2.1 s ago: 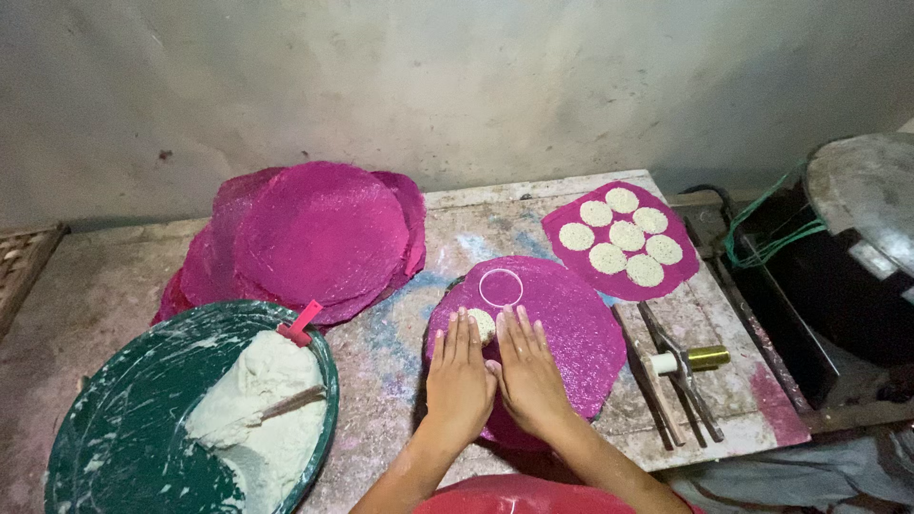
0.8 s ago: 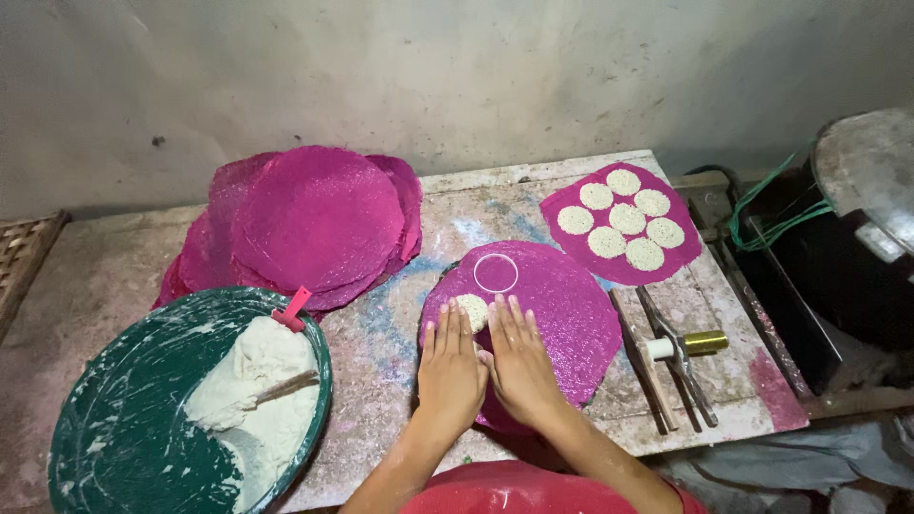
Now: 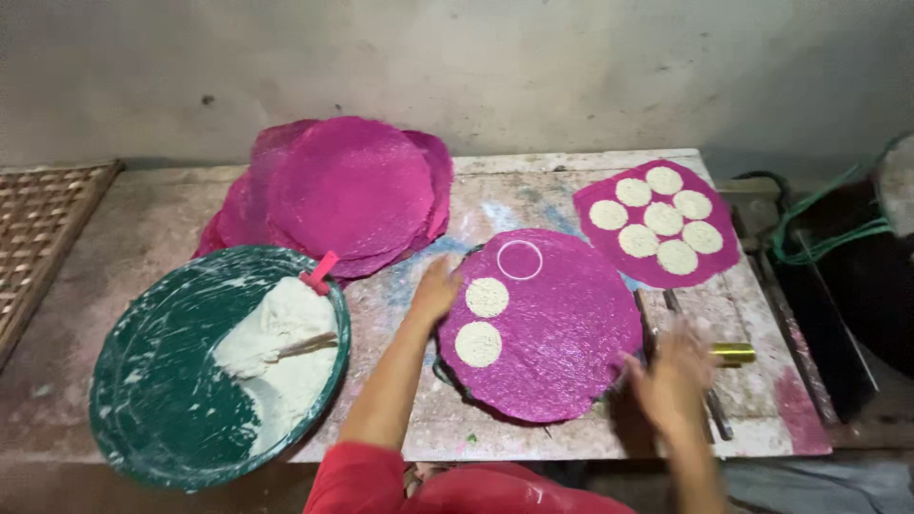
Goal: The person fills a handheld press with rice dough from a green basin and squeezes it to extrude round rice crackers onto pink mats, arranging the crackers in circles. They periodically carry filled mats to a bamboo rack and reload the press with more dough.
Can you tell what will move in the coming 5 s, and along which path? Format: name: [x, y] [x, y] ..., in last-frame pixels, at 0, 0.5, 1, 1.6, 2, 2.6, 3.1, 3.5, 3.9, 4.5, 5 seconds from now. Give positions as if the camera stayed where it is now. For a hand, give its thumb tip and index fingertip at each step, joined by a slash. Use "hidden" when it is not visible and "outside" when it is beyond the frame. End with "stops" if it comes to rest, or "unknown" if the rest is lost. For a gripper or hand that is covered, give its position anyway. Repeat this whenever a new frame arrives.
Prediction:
wooden dough press with brass nozzle: [695, 360] [679, 360] [734, 332] [706, 340] [677, 330] [487, 336] [468, 300] [470, 303] [459, 290] [468, 295] [536, 284]
white plastic ring: [520, 260] [520, 260] [520, 260] [520, 260] [471, 324] [464, 330] [464, 330] [464, 330] [464, 330] [464, 330] [474, 328]
round pink mat: [541, 324] [531, 326] [517, 319] [518, 297] stops
left hand: [469, 260]/[451, 235] [449, 298]/[455, 287] [459, 357]/[431, 349] [524, 428]/[540, 437] [483, 360]/[482, 342] [401, 262]/[462, 238] [391, 262]/[402, 266] [399, 269]/[414, 269] [387, 244]/[400, 252] [400, 247]/[411, 253] [486, 352]/[459, 291]
right hand: [622, 356]/[672, 312] [658, 409]/[723, 387] [693, 381]/[753, 367] [651, 402]/[709, 372] [630, 408]/[644, 360] [569, 360]/[539, 391] [515, 298]/[549, 348] [518, 304]/[547, 344] [503, 296]/[531, 331] [515, 295]/[537, 329] [588, 328]/[557, 323]

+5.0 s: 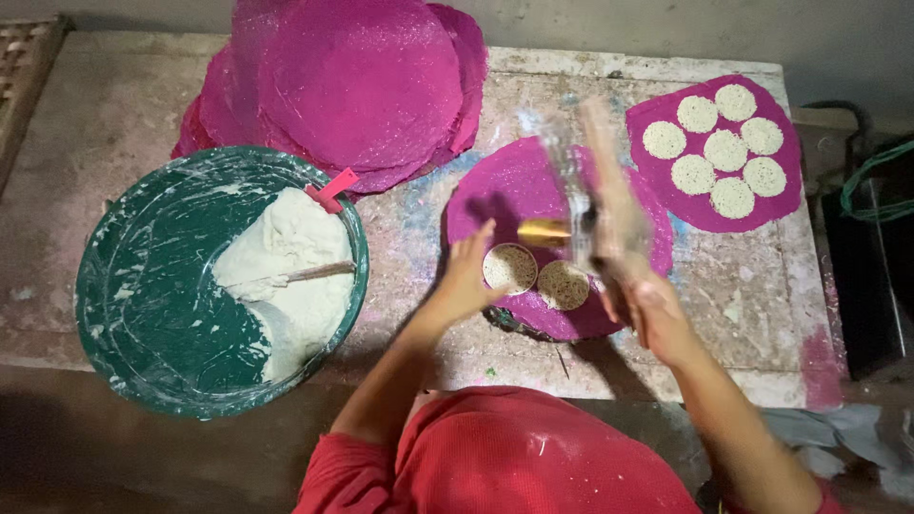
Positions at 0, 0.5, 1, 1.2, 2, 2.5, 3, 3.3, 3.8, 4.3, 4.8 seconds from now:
wooden dough press with brass nozzle: [597, 228] [714, 248] [694, 254] [679, 255] [498, 229] [511, 219] [528, 223] [460, 245] [290, 457] [201, 320] [144, 299]
white plastic ring: [510, 268] [508, 226] [495, 245] [496, 252] stops
wooden spatula stick: [318, 271] [318, 271] [318, 271] [318, 271] [318, 271] [318, 271] [318, 271] [318, 271] [318, 271] [301, 270] [284, 269]
left hand: [513, 289]/[488, 220] [514, 264]/[478, 192] [478, 282]/[489, 242] [489, 292]/[500, 280] [377, 174]/[410, 190] [392, 164]/[429, 181] [410, 176]/[450, 175] [458, 214]/[497, 243] [265, 434]/[322, 435] [156, 365]/[209, 347] [181, 312]/[158, 305]
right hand: [645, 282]/[601, 269] [742, 320]/[685, 287] [732, 322]/[668, 296] [716, 328]/[649, 304] [538, 223]/[560, 264] [549, 215]/[568, 239] [577, 206]/[607, 246] [538, 297]/[559, 239] [335, 448]/[357, 409] [319, 208]/[281, 220] [334, 269]/[328, 261]

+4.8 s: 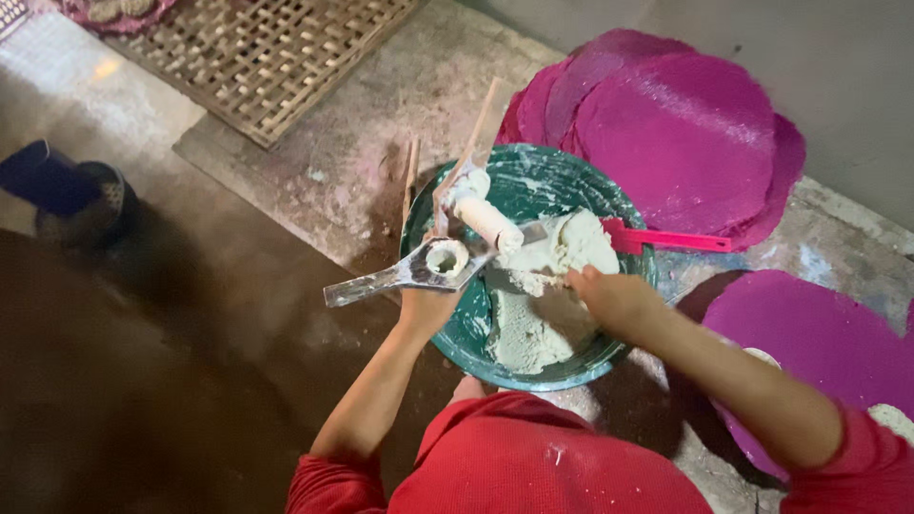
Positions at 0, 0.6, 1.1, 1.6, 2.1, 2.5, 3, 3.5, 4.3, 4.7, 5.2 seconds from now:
wooden dough press with brass nozzle: [454, 243] [451, 246] [511, 257] [511, 245] [492, 213] [494, 208] [488, 217] [470, 185] [850, 457] [888, 402] [831, 371]
wooden spatula stick: [563, 277] [532, 319] [585, 284] [560, 279] [559, 225] [563, 229] [612, 176] [565, 221] [520, 325] stops
left hand: [474, 268]/[461, 253] [474, 266]/[454, 239] [519, 287]/[519, 235] [521, 278]/[513, 241] [517, 232]/[508, 201] [512, 237]/[496, 196] [478, 260]/[485, 236] [481, 227]/[483, 208] [799, 466]/[798, 426] [871, 439]/[856, 407] [754, 254]/[778, 275]
right hand: [589, 297]/[580, 286] [551, 345]/[550, 339] [616, 294]/[596, 282] [633, 299]/[620, 286] [601, 267]/[598, 238] [584, 268]/[586, 243] [648, 216]/[645, 186] [592, 253]/[578, 235] outside outside/[913, 409] [883, 407]/[852, 449]

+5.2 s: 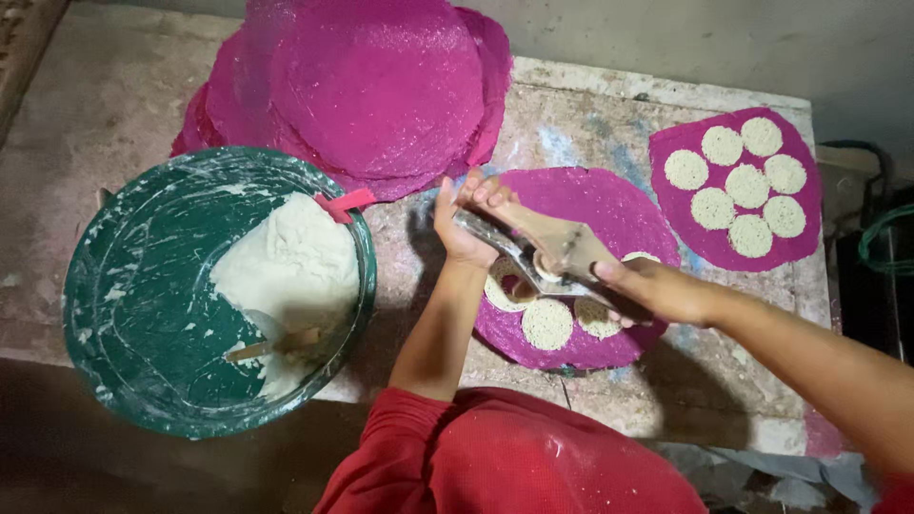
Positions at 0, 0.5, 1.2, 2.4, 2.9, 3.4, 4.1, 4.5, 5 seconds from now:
wooden dough press with brass nozzle: [554, 254] [544, 243] [598, 243] [731, 301] [564, 280] [498, 242] [500, 238] [514, 238] [507, 233]
white plastic ring: [510, 284] [510, 284] [511, 283] [501, 260] [500, 267] [499, 276] stops
left hand: [442, 176]/[470, 188] [439, 160]/[463, 174] [486, 294]/[489, 241] [489, 296]/[498, 283] [443, 207]/[506, 199] [393, 184]/[405, 197] [405, 170]/[413, 181] [421, 178]/[430, 186] [421, 171]/[436, 173]
right hand: [604, 267]/[614, 306] [583, 265]/[596, 287] [636, 280]/[599, 304] [759, 382]/[671, 317] [618, 308]/[596, 344] [536, 253]/[565, 288] [532, 251]/[550, 266] [547, 246]/[573, 269] [543, 249]/[555, 234]

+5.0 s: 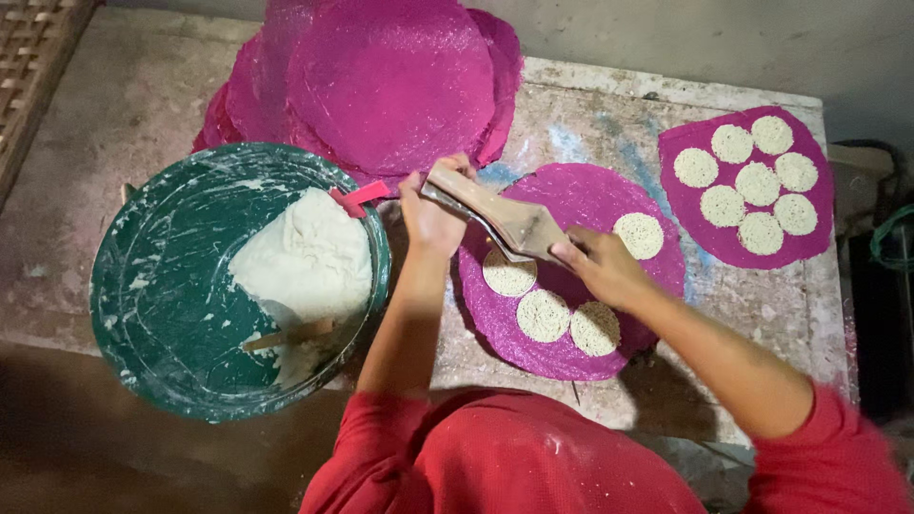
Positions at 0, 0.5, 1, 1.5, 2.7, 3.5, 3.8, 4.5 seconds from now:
wooden dough press with brass nozzle: [517, 228] [697, 252] [628, 338] [424, 478] [152, 326] [163, 327] [156, 328] [174, 305]
white plastic ring: [510, 270] [514, 262] [541, 267] [569, 272] stops
wooden spatula stick: [288, 336] [288, 336] [288, 336] [288, 336] [283, 323] hidden hidden [267, 308]
left hand: [434, 168]/[448, 170] [512, 294]/[507, 216] [607, 374]/[653, 293] [411, 446]/[428, 423] [198, 326]/[160, 314] [209, 326]/[163, 311] [199, 329]/[148, 311] [209, 312]/[159, 284]
right hand: [553, 244]/[564, 230] [730, 322]/[672, 310] [648, 402]/[688, 395] outside/[501, 466] [331, 329]/[327, 315] [316, 301]/[315, 292] [318, 304]/[318, 303] [333, 288]/[329, 288]

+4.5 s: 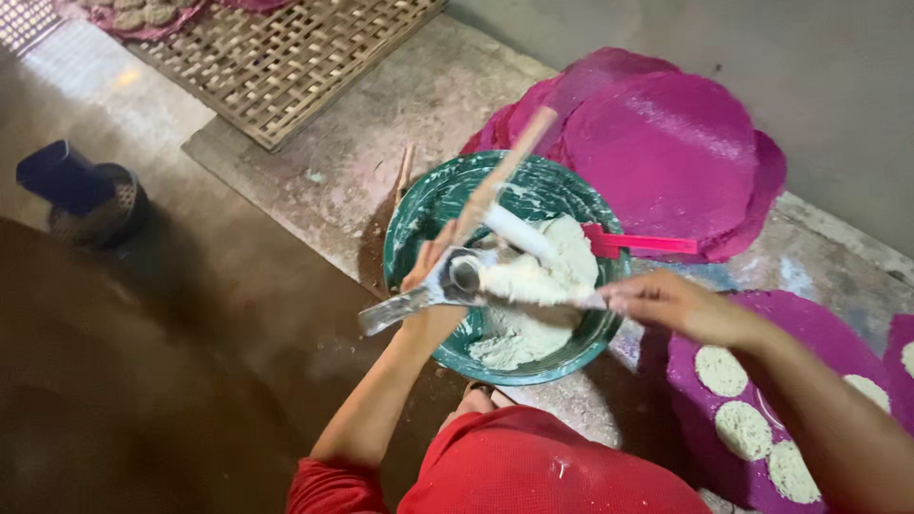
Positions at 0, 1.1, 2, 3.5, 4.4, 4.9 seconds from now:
wooden dough press with brass nozzle: [464, 257] [462, 243] [481, 213] [504, 253] [486, 220] [475, 188]
wooden spatula stick: [560, 297] [545, 251] [550, 243] [574, 286] [558, 300] [552, 276]
left hand: [480, 274]/[469, 236] [494, 260]/[466, 213] [481, 248]/[491, 225] [527, 270]/[516, 215] [502, 253]/[491, 217] [497, 226]/[494, 204]
right hand: [605, 307]/[582, 304] [584, 288]/[574, 265] [577, 258]/[565, 235] [618, 308]/[605, 283] [578, 316]/[562, 291] [580, 304]/[562, 278]

